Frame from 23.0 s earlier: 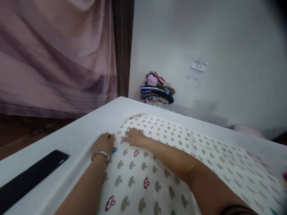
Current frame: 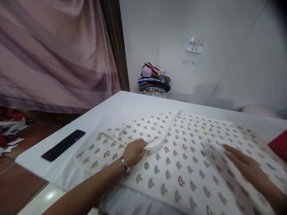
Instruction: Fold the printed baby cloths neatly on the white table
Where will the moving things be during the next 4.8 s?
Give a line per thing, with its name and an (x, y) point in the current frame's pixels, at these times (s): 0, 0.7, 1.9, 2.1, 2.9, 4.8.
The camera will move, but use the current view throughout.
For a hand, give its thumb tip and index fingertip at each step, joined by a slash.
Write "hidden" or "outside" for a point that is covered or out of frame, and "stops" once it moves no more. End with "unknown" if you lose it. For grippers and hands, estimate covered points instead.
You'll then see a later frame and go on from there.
white mushroom-print baby cloth: (184, 155) (192, 160) (193, 158) (193, 156) (185, 155) (177, 154)
left hand: (143, 149)/(147, 148) (155, 162)/(157, 153) (158, 163)/(162, 156) (156, 161)/(161, 154) (152, 159)/(160, 153) (150, 163)/(160, 158)
right hand: (217, 157)/(214, 150) (162, 154)/(161, 153) (163, 161)/(160, 156) (163, 160)/(159, 155) (177, 138)/(177, 138) (172, 123)/(173, 124)

